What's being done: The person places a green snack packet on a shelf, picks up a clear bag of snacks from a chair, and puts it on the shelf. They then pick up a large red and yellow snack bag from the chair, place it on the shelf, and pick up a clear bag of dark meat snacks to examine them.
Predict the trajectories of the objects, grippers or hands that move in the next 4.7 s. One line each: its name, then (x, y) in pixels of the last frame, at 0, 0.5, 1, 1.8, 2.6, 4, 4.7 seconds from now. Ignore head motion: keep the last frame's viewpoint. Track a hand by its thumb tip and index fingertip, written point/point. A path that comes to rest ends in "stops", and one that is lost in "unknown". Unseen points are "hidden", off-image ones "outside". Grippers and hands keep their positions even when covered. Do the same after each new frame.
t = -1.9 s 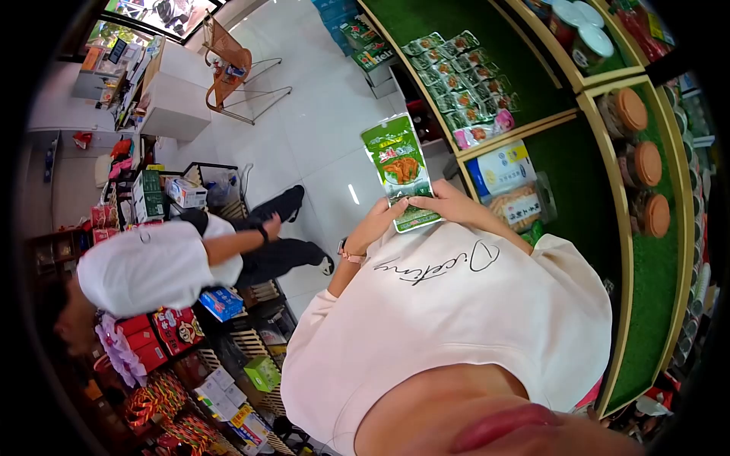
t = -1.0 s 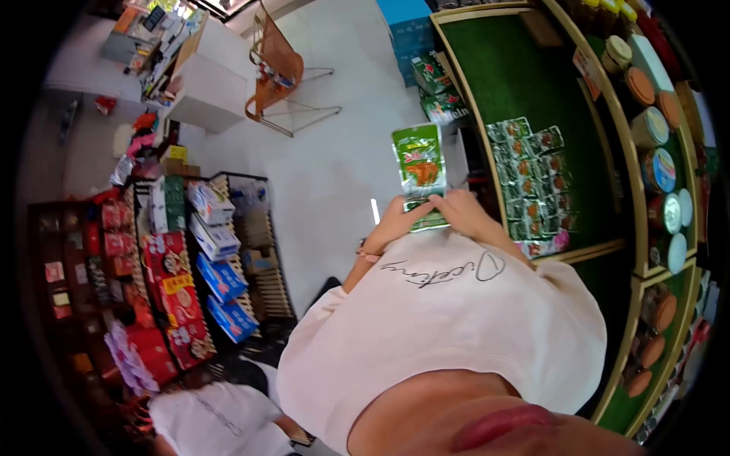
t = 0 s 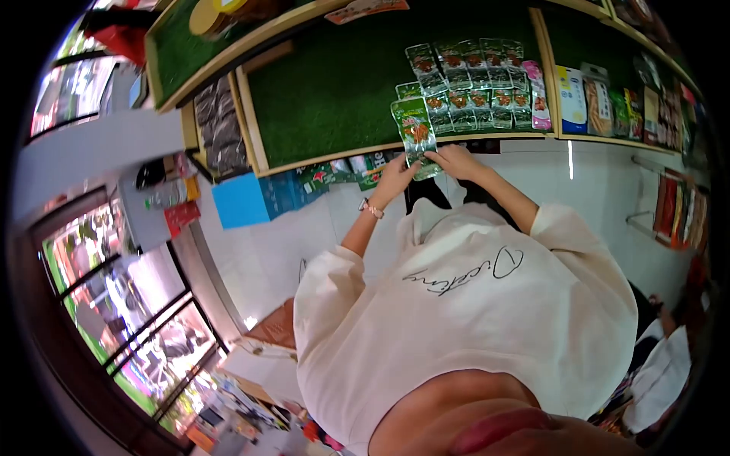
green snack packet: (417, 136) (403, 78) (411, 59) (411, 59) hidden hidden hidden
left hand: (420, 165)/(415, 158) (409, 96)/(401, 101) (415, 83)/(400, 83) (520, 156)/(515, 157) (593, 156)/(588, 154) (669, 160)/(666, 160) (690, 135)/(688, 130)
right hand: (429, 156)/(440, 161) (428, 123)/(428, 117) (484, 186)/(483, 188) unknown

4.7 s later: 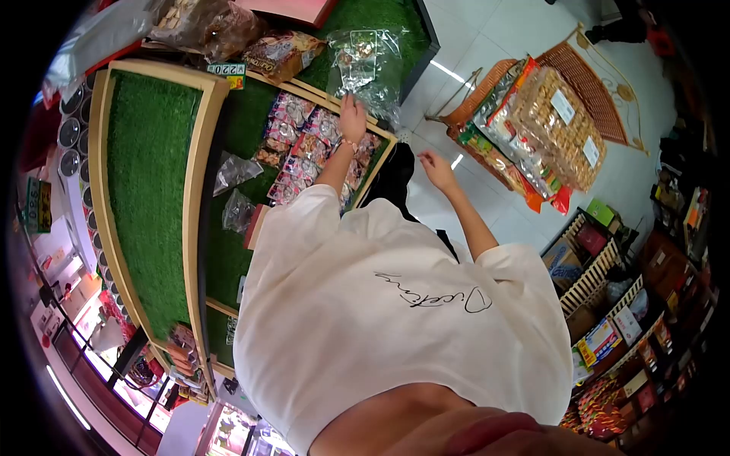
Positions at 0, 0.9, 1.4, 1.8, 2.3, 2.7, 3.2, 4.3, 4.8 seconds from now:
green snack packet: (360, 59) (360, 59) (362, 60) (368, 112) (377, 205) (352, 330) (354, 383) (302, 406) (294, 416)
clear plastic bag: (365, 71) (368, 61) (372, 56) (370, 64) (370, 64) (370, 64) (370, 64) (370, 64) hidden
left hand: (357, 102)/(351, 95) (373, 69)/(356, 71) (366, 68)/(365, 70) (370, 134)/(377, 139) (387, 235)/(392, 234) (381, 342)/(386, 338) (366, 389)/(366, 381) (307, 408)/(309, 401) (301, 416)/(306, 416)
right hand: (424, 157)/(422, 155) (384, 104)/(382, 97) (390, 90)/(387, 85) (396, 92)/(387, 102) (387, 197)/(378, 193) (362, 337)/(341, 335) (363, 391)/(343, 390) (302, 412)/(308, 407) (295, 421)/(300, 417)

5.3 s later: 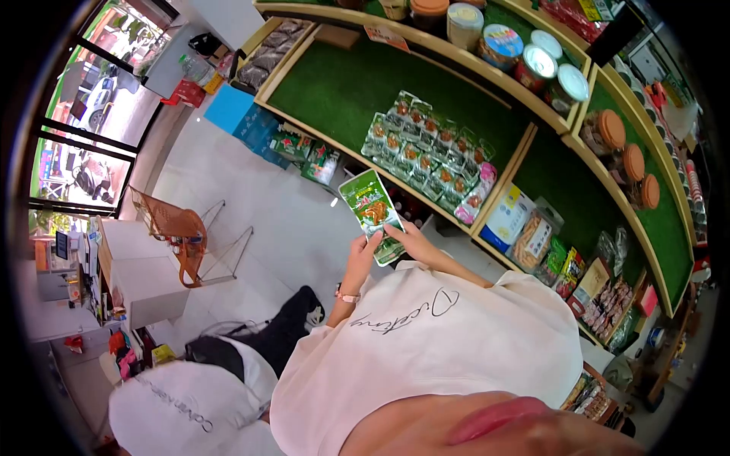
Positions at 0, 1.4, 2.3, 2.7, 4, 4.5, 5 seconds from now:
green snack packet: (374, 214) (363, 125) (365, 128) hidden hidden hidden hidden
left hand: (379, 235)/(385, 238) (356, 131)/(356, 132) (358, 145)/(351, 148) (393, 216)/(386, 213) (514, 326)/(510, 323) (526, 336)/(523, 332) (564, 369)/(560, 368)
right hand: (387, 227)/(379, 231) (360, 140)/(370, 137) (375, 250)/(378, 252) (358, 294)/(358, 294) (452, 387)/(449, 384) (461, 385)/(460, 385) (532, 415)/(529, 412)

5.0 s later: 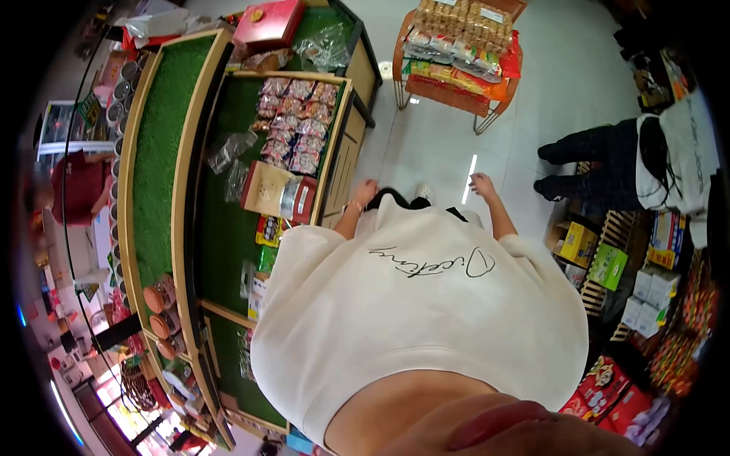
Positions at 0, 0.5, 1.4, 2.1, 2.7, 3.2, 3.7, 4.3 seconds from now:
green snack packet: hidden hidden (318, 58) (318, 58) (309, 48) (339, 45) (295, 97) (329, 230)
clear plastic bag: (324, 48) (324, 48) (324, 48) (319, 45) (317, 38) (310, 42) stops
left hand: (376, 182)/(379, 184) (369, 144)/(373, 146) (311, 54)/(303, 51) (325, 57)/(315, 57) (309, 45)/(311, 50) (337, 43)/(338, 47) (300, 91)/(300, 94) (348, 226)/(348, 227)
right hand: (470, 176)/(470, 176) (427, 149)/(428, 154) (327, 43)/(324, 48) (331, 49)/(328, 47) (325, 33)/(331, 43) (326, 37)/(327, 44) (307, 70)/(317, 82) (339, 224)/(348, 226)

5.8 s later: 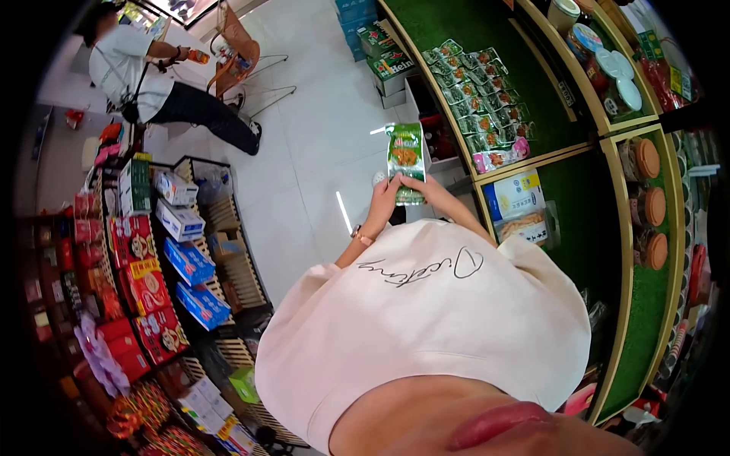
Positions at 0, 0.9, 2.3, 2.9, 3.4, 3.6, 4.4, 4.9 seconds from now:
green snack packet: (406, 161) (384, 56) (452, 41) (470, 48) (474, 42) (474, 42) hidden hidden
left hand: (397, 176)/(405, 183) (374, 62)/(377, 66) (437, 44)/(438, 44) (457, 47)/(460, 47) (436, 48)/(433, 50) (418, 71)/(414, 68) (411, 181)/(410, 180) (451, 247)/(447, 244)
right hand: (403, 177)/(397, 179) (376, 69)/(374, 73) (441, 43)/(443, 51) (422, 68)/(423, 72) (416, 96)/(414, 100) (396, 130)/(394, 134) (321, 202)/(323, 206) (349, 261)/(349, 259)

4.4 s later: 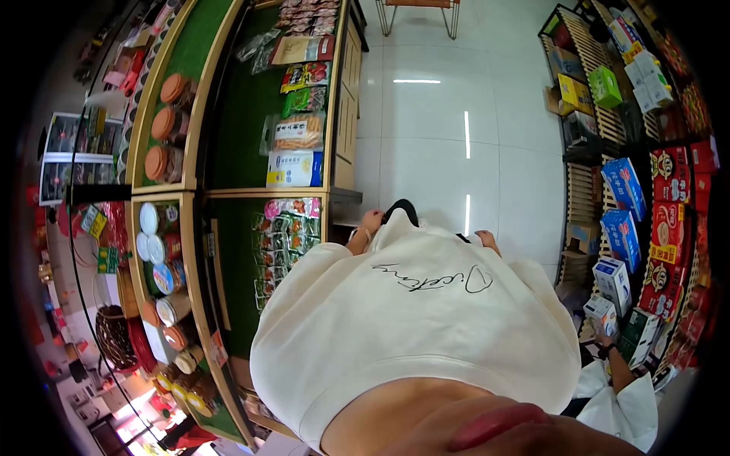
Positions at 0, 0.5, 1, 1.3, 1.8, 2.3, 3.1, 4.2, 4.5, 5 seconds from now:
left hand: (382, 213)/(382, 214) (368, 142)/(371, 146) (364, 85)/(366, 90) (362, 76)/(360, 81) (376, 2)/(379, 5) outside/(326, 1) outside outside outside outside
right hand: (475, 230)/(475, 227) (468, 163)/(468, 166) (451, 79)/(450, 86) (465, 67)/(465, 73) outside outside outside outside outside outside

